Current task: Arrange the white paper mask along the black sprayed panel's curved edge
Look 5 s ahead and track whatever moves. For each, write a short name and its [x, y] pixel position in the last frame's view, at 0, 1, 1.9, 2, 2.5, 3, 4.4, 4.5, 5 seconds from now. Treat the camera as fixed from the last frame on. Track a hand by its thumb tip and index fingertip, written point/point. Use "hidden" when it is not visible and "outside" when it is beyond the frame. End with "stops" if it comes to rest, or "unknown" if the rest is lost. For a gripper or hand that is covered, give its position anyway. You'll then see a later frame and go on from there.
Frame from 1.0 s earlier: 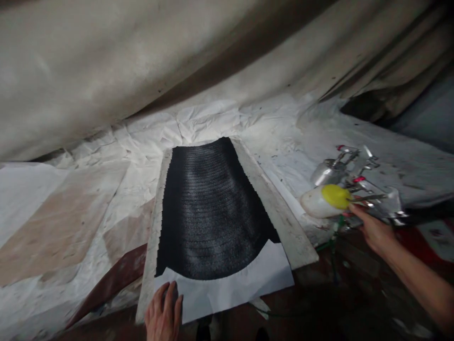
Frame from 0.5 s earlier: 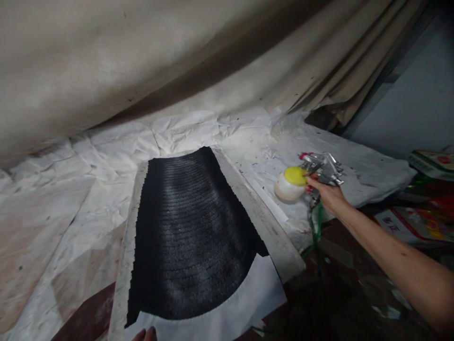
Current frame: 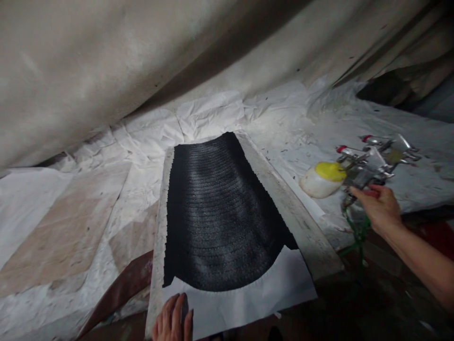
white paper mask: [245, 301] [236, 300] [236, 298] [236, 299] [236, 299] [227, 301] [232, 303] stops
left hand: [186, 309]/[184, 294] [179, 300]/[184, 288] [179, 298]/[184, 292] [179, 299]/[184, 291] [177, 297]/[180, 284] [167, 310]/[176, 292] outside/[174, 314] outside/[173, 314] [173, 336]/[176, 312]
right hand: [353, 190]/[367, 187] [192, 296]/[188, 291] [190, 295]/[186, 289] [190, 294]/[186, 288] [190, 291]/[188, 287] [188, 287]/[180, 287] outside/[206, 319] stops

